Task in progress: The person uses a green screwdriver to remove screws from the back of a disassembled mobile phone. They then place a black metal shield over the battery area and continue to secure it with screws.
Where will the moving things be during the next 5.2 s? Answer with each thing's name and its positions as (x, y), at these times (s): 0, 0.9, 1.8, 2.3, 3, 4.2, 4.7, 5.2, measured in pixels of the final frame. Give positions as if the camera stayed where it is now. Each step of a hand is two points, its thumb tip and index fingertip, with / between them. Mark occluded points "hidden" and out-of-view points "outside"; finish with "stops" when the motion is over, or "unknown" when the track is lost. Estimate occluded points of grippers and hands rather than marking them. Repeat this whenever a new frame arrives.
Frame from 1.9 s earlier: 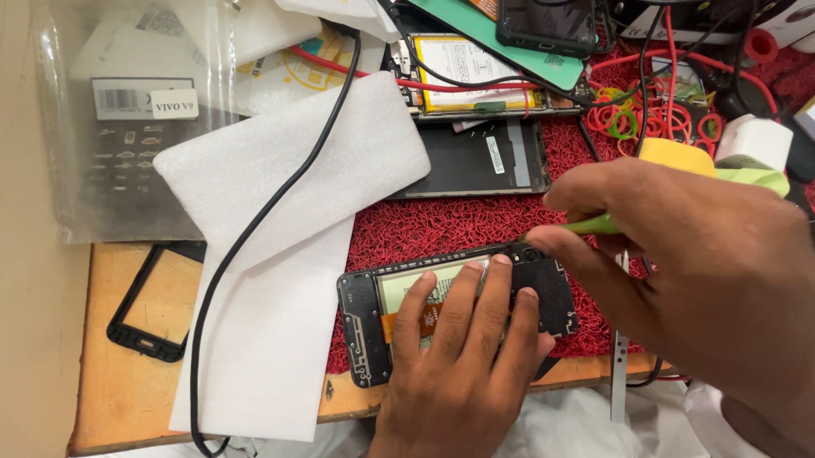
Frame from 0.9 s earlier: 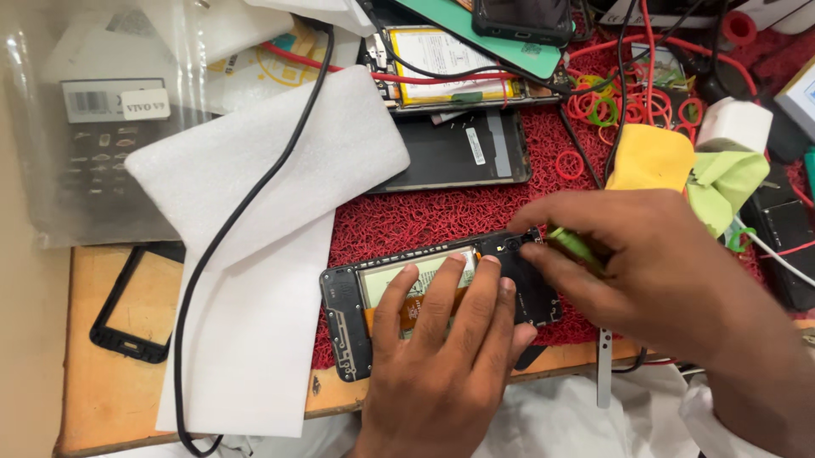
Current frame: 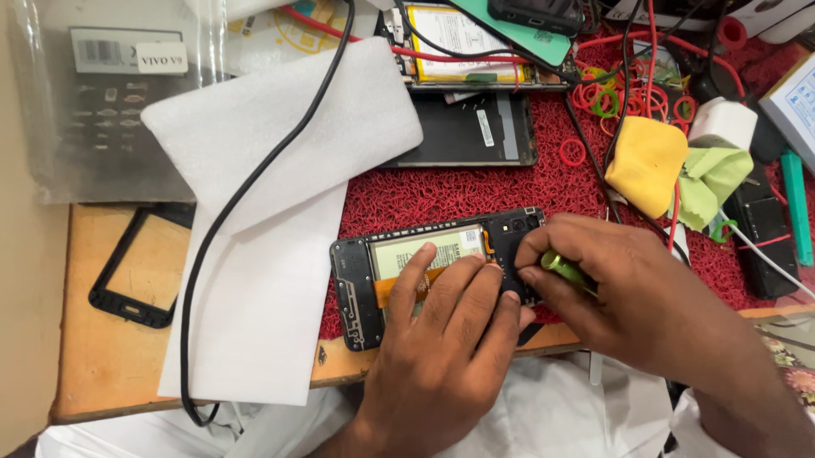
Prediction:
green screwdriver: (568, 270) (575, 306) (691, 287) (687, 270) (650, 309) (626, 303) (611, 284) (608, 276)
left hand: (526, 324)/(504, 298) (524, 321)/(509, 295) (527, 324)/(509, 290) (517, 328)/(506, 289) (516, 328)/(505, 289) (512, 327)/(507, 292) (506, 325)/(506, 294) (503, 326)/(507, 289)
right hand: (525, 287)/(527, 267) (533, 308)/(526, 283) (714, 221)/(656, 198) (736, 257)/(704, 225) (631, 298)/(620, 281) (594, 317)/(652, 277) (591, 304)/(636, 268) (559, 275)/(597, 272)

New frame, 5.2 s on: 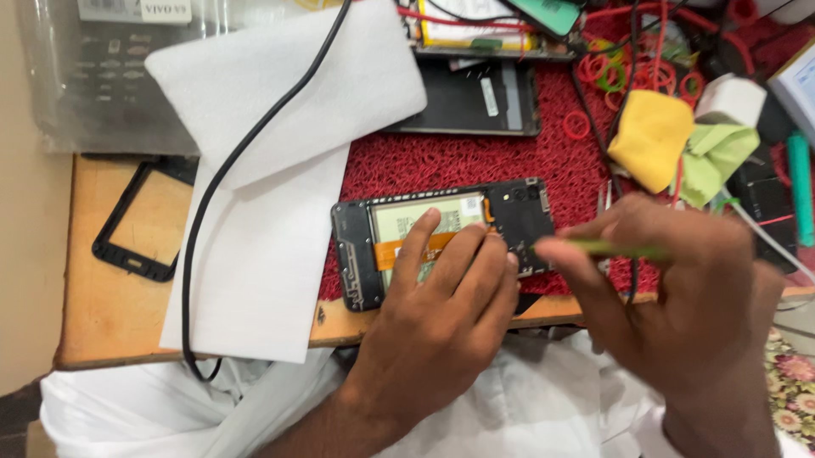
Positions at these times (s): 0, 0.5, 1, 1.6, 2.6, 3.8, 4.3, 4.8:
green screwdriver: (606, 248) (604, 240) (585, 246) (588, 249) (585, 249) (577, 248) (592, 255) (594, 239)
left hand: (501, 296)/(505, 260) (499, 296)/(506, 260) (497, 300)/(503, 261) (493, 294)/(500, 263) (483, 304)/(505, 266) unknown
right hand: (558, 247)/(596, 244) (565, 254)/(636, 244) (549, 253)/(621, 224) (555, 266)/(622, 235) (562, 262)/(614, 241) (564, 248)/(616, 237) (553, 252)/(633, 230) (548, 241)/(620, 221)

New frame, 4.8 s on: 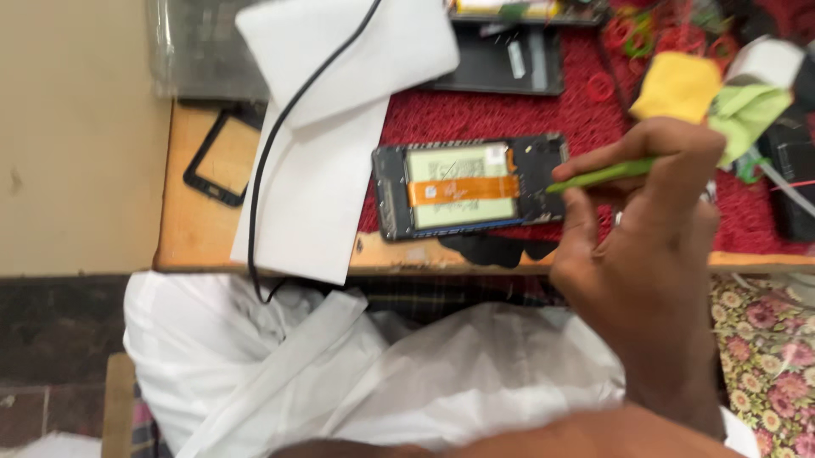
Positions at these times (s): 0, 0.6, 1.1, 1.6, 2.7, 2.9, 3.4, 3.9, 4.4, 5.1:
green screwdriver: (606, 174) (613, 17) (518, 39) (502, 46) (666, 96) (712, 131) (655, 203) (593, 213) (594, 217) (594, 225)
left hand: outside (542, 241)/(522, 237) (534, 244)/(523, 238) (525, 244)/(521, 239) (578, 227)/(584, 137) (578, 229)/(590, 123) (546, 226)/(566, 120) (554, 226)/(576, 104) (566, 224)/(574, 106) (563, 226)/(571, 107)
right hand: (565, 185)/(627, 150) (592, 45)/(583, 24) (517, 52)/(513, 33) (499, 63)/(515, 37) (644, 119)/(641, 114) (686, 158)/(687, 150) (625, 211)/(627, 203) (578, 229)/(580, 213) (586, 231)/(585, 209) (588, 236)/(585, 214)

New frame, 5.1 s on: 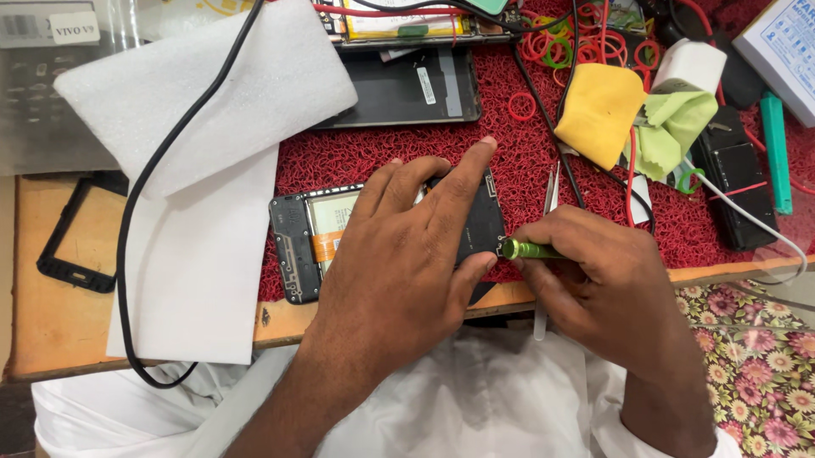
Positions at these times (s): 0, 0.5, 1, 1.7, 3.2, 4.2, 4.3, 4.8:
green screwdriver: (531, 251) (533, 252) (694, 209) (612, 185) (621, 195) (606, 238) (589, 245) (613, 226)
left hand: (494, 260)/(482, 137) (494, 260)/(481, 137) (492, 305)/(504, 261) (500, 306)/(506, 257) (503, 303)/(507, 258) (487, 315)/(493, 276) (487, 314)/(494, 274) (477, 330)/(497, 269)
right hand: (527, 263)/(521, 241) (529, 263)/(523, 239) (760, 194)/(734, 190) (576, 198)/(626, 106) (582, 209)/(628, 137) (553, 245)/(639, 204) (547, 253)/(623, 211) (544, 242)/(658, 202)

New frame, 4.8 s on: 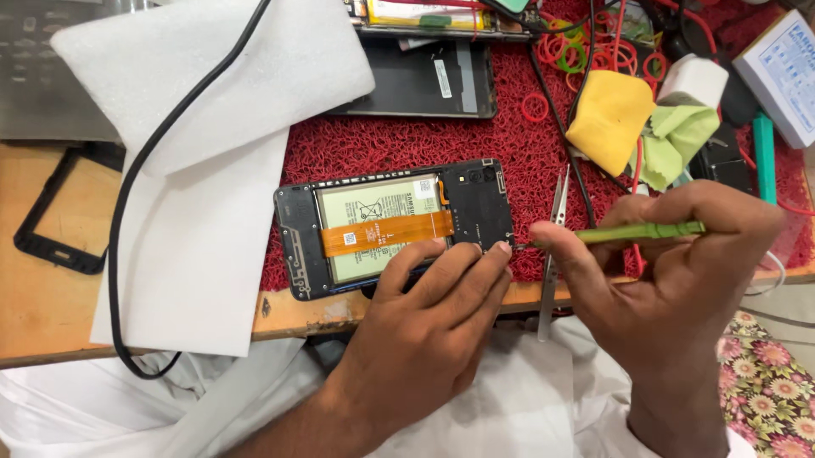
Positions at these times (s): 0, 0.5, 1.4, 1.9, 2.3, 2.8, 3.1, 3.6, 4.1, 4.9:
green screwdriver: (618, 234) (596, 250) (590, 228) (610, 237) (604, 235) (615, 242) (564, 29) (487, 55) (478, 81) (453, 71)
left hand: (476, 330)/(499, 270) (486, 312)/(500, 266) (443, 278)/(481, 231) (457, 274)/(494, 228) (460, 280)/(494, 227) (456, 281)/(492, 231) (464, 286)/(493, 238) (469, 290)/(483, 249) stops
right hand: (547, 246)/(665, 214) (547, 262)/(622, 215) (561, 236)/(623, 215) (557, 230)/(635, 218) (581, 237)/(649, 213) (575, 250)/(662, 212) (551, 62)/(508, 55) (479, 63)/(469, 38) (477, 93)/(453, 52) (449, 86)/(450, 68)

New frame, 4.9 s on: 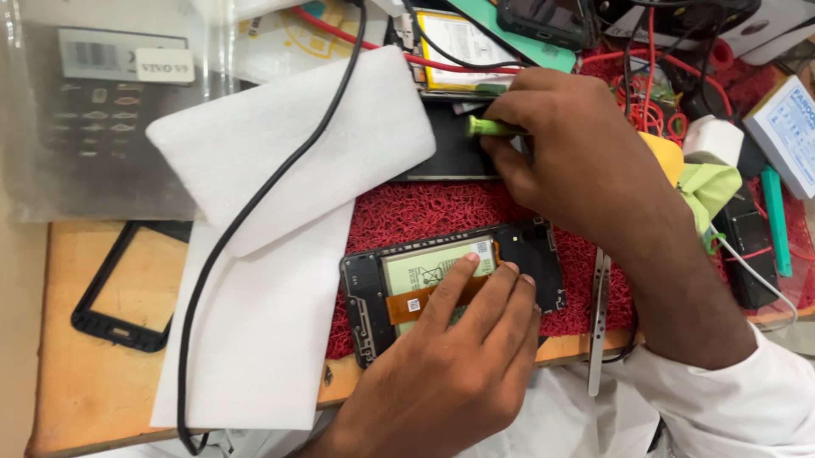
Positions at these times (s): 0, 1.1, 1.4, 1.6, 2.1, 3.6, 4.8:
green screwdriver: (494, 129) (578, 216) (568, 220) (606, 206) (698, 221) (669, 242) (670, 238)
left hand: (518, 351)/(526, 307) (523, 352)/(534, 304) (525, 352)/(533, 307) (520, 354)/(531, 306) (543, 335)/(536, 265) (529, 315)/(530, 274) (528, 321)/(529, 278)
right hand: (490, 142)/(491, 125) (561, 237)/(566, 220) (560, 237)/(555, 219) (599, 229)/(589, 209) (729, 215)/(678, 224) (641, 246)/(683, 213) (641, 244)/(687, 210)

